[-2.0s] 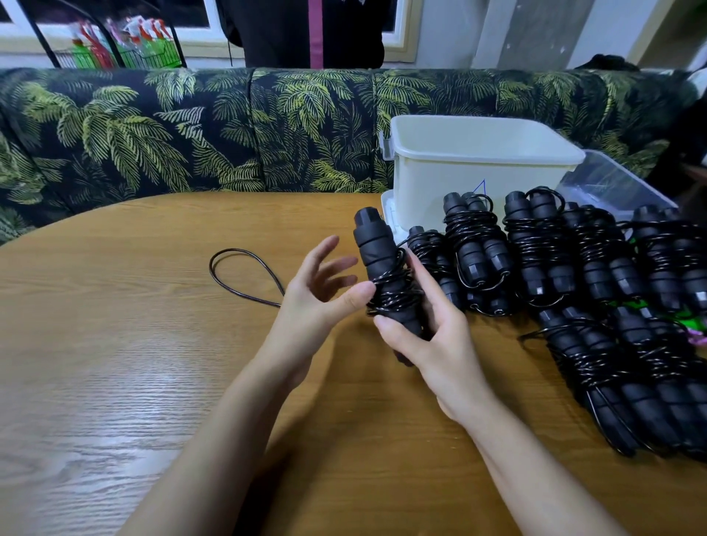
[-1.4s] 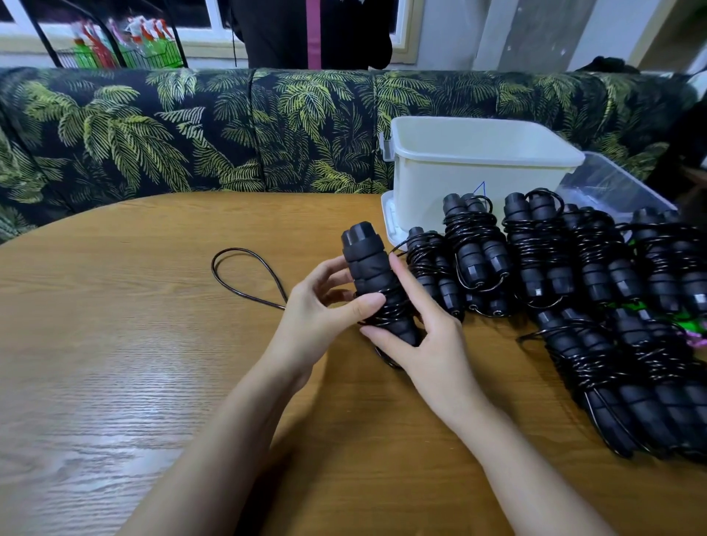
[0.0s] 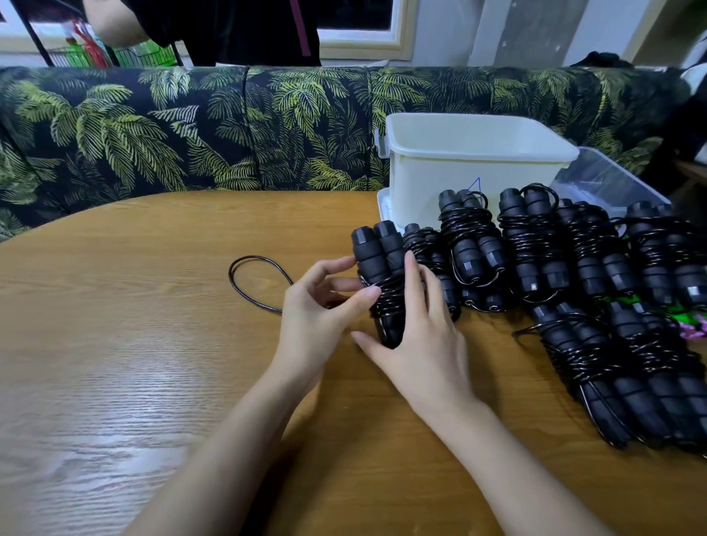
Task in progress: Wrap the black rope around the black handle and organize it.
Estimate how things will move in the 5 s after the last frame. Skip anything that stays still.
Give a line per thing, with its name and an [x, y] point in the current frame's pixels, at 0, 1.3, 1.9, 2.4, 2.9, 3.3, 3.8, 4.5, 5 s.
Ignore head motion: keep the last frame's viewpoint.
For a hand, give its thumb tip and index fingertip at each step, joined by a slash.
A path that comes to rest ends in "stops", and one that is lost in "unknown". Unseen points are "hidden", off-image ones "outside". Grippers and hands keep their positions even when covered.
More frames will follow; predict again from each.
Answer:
black jump rope: [387, 290] [382, 289] [371, 286] [383, 292] [380, 296] [376, 300] [376, 302] [371, 295] [386, 292]
left hand: [379, 291]/[359, 261] [366, 280]/[346, 237] [356, 272]/[335, 236] [376, 287]/[353, 246] [364, 279]/[340, 234] [379, 286]/[353, 237] [360, 282]/[347, 254] [363, 279]/[337, 256] [359, 280]/[345, 241]
right hand: [351, 333]/[408, 252] [374, 317]/[392, 253] [380, 304]/[397, 244] [356, 331]/[401, 248] [362, 332]/[390, 250] [355, 334]/[380, 258] [363, 328]/[388, 261] [341, 334]/[391, 255] [363, 328]/[396, 251]

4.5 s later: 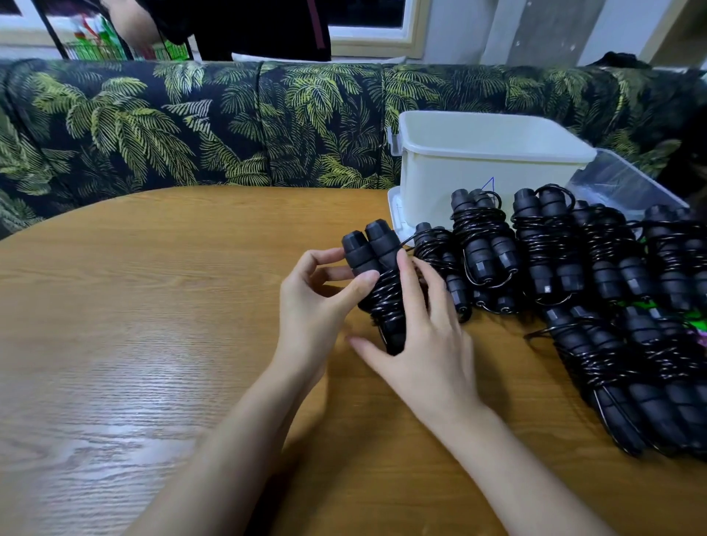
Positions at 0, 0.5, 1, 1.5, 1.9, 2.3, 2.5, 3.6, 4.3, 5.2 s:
black jump rope: [383, 293] [399, 290] [384, 294] [393, 296] [394, 299] [385, 303] [401, 298] [396, 315] stops
left hand: [376, 276]/[350, 253] [372, 278]/[359, 238] [376, 273]/[364, 244] [375, 281]/[364, 244] [369, 274]/[369, 253] [388, 282]/[358, 259] [393, 291]/[364, 282] [340, 288]/[363, 269] [342, 295]/[349, 286] [351, 277]/[365, 278]
right hand: [353, 331]/[404, 253] [374, 325]/[410, 249] [367, 330]/[389, 255] [370, 316]/[402, 241] [388, 306]/[403, 245] [351, 334]/[382, 252] [369, 322]/[393, 255] [377, 357]/[377, 274] [374, 360]/[372, 286] [371, 352]/[380, 275]

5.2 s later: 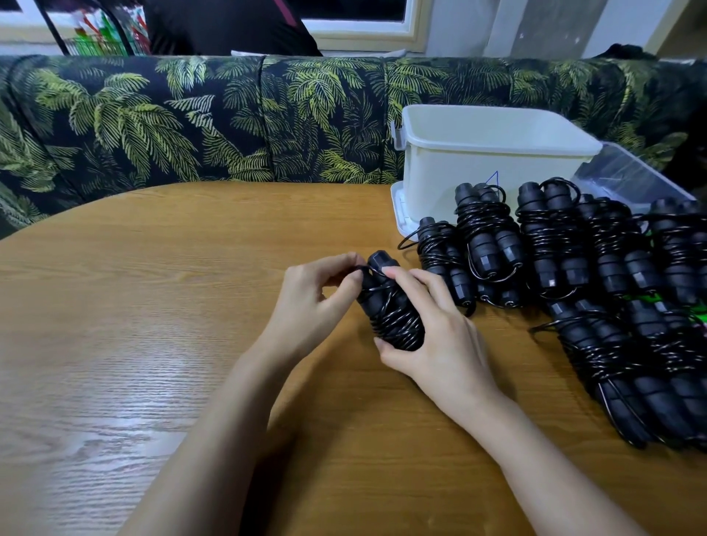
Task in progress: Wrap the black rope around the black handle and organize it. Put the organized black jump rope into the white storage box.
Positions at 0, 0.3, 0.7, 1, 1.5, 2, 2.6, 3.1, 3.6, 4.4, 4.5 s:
black jump rope: [393, 311] [397, 312] [403, 310] [395, 312] [403, 304] [528, 352] [585, 362] stops
white storage box: [494, 161] [494, 161] [494, 161] [494, 161] [494, 161] [494, 161] [494, 161] [496, 140] [378, 93] [290, 227] [284, 225]
left hand: [356, 272]/[370, 273] [369, 280]/[371, 272] [368, 277]/[372, 274] [366, 269]/[368, 258] [355, 267]/[366, 257] [379, 310]/[381, 297] [467, 177]/[466, 137] [442, 171]/[434, 152] [307, 170]/[294, 185] [221, 255]/[148, 200] [226, 249]/[155, 194]
right hand: [376, 346]/[384, 269] [380, 343]/[388, 266] [383, 340]/[383, 280] [367, 335]/[389, 271] [382, 332]/[416, 246] [502, 359]/[529, 304] [507, 187]/[514, 141] [489, 167]/[511, 162] [446, 177]/[419, 193] [373, 320]/[375, 272] [442, 311]/[466, 256]

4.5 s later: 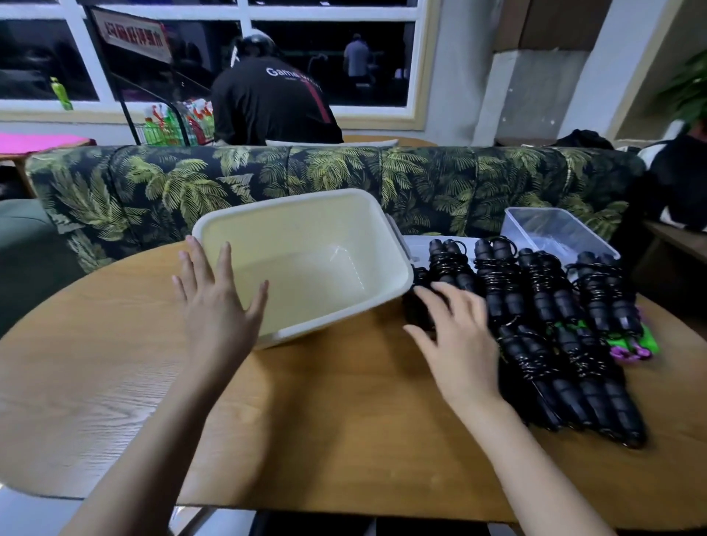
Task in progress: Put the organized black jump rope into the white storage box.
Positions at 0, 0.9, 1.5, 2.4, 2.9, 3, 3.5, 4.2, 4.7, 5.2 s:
black jump rope: [510, 376] [444, 304] [291, 275] [267, 265] [251, 265] [250, 264] [253, 262] [253, 262] [235, 260] [223, 271]
white storage box: [300, 265] [329, 263] [335, 257] [328, 261] [300, 260] [299, 260] [302, 260] [306, 263] [298, 261] [291, 266]
black jump rope: [451, 267] [451, 267] [451, 267] [451, 267] [451, 267] [451, 267] [445, 268] [450, 243] [303, 256] [272, 268]
left hand: [262, 280]/[222, 244] [298, 270]/[260, 238] [273, 263]/[255, 235] [306, 293]/[294, 276] [302, 282]/[277, 282] [304, 281]/[276, 284] [310, 284]/[279, 284] [312, 290]/[277, 287] [315, 305]/[262, 231] [306, 293]/[296, 253]
right hand: [406, 325]/[421, 288] [441, 297]/[471, 257] [278, 278]/[297, 262] [314, 240]/[320, 274] [416, 256]/[419, 243] [433, 265]/[460, 246] [436, 284]/[459, 262] [437, 252]/[465, 237] [304, 277]/[319, 250] [295, 291]/[284, 282]

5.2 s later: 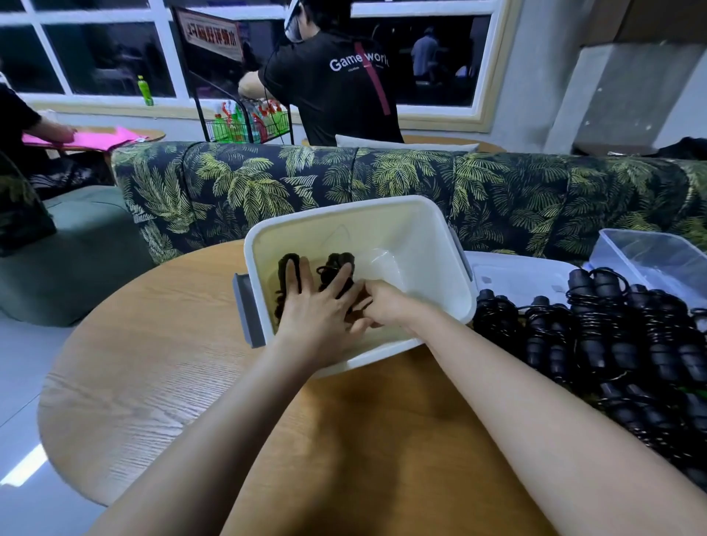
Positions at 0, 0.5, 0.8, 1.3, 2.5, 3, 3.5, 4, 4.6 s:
black jump rope: [289, 285] [313, 276] [308, 280] [278, 277] [297, 279] [299, 279] [354, 284] stops
white storage box: [358, 283] [373, 283] [376, 285] [332, 273] [353, 283] [358, 283] [354, 280] [417, 286] [406, 286]
black jump rope: [337, 282] [355, 293] [347, 292] [324, 288] [336, 292] [334, 296] [331, 290] [387, 295] [391, 298]
black jump rope: [497, 323] [497, 323] [497, 323] [497, 323] [443, 263] [368, 287] [366, 287] [423, 293] [432, 295]
left hand: [373, 315]/[363, 268] [360, 316]/[369, 286] [349, 317]/[348, 305] [343, 296]/[342, 285] [356, 298]/[358, 273] [352, 280]/[354, 280] [388, 294]/[381, 284] [436, 318]/[427, 292] [443, 319]/[436, 297]
right hand: [358, 309]/[346, 297] [385, 371]/[413, 357] [396, 378]/[414, 356] [445, 319]/[435, 308] [436, 270]/[455, 236] [359, 294]/[375, 264] [382, 324]/[399, 339] [462, 363]/[482, 352] [563, 318]/[625, 281]

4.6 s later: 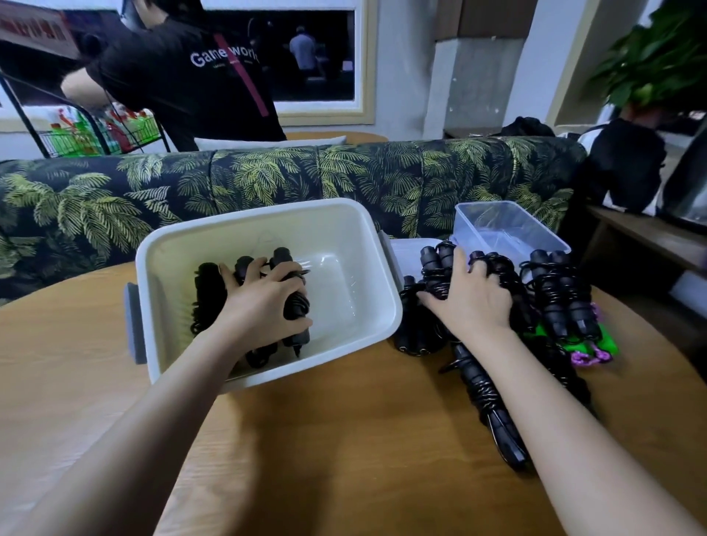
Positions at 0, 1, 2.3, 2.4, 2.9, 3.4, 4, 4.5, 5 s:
white storage box: [267, 294] [274, 291] [258, 290] [255, 290] [205, 303] [190, 311] [197, 311] [193, 318] [189, 315]
black jump rope: [252, 309] [251, 306] [247, 294] [247, 294] [195, 307] [179, 313] stops
black jump rope: [289, 298] [287, 298] [283, 287] [281, 289] [233, 313] [219, 317] [219, 320] [208, 320] [204, 328]
black jump rope: [444, 280] [315, 279] [323, 294] [319, 294] [270, 304] [259, 307] [260, 308] [251, 311] [247, 319]
black jump rope: [418, 315] [418, 315] [418, 315] [418, 315] [418, 315] [419, 309] [375, 265] [259, 273] [251, 280]
left hand: [310, 320]/[302, 298] [307, 322]/[288, 245] [333, 309]/[323, 297] [330, 309]/[316, 302] [292, 309]/[284, 297] [283, 308]/[279, 302] [281, 312]/[280, 306] [265, 324]/[272, 296] [251, 311]/[254, 302]
right hand: [418, 294]/[462, 251] [300, 289]/[324, 250] [321, 346]/[365, 339] [315, 345]/[360, 339] [279, 355]/[326, 343] [376, 307]/[408, 267] [372, 247]/[385, 219] [263, 288]/[268, 245] [249, 288]/[261, 266]

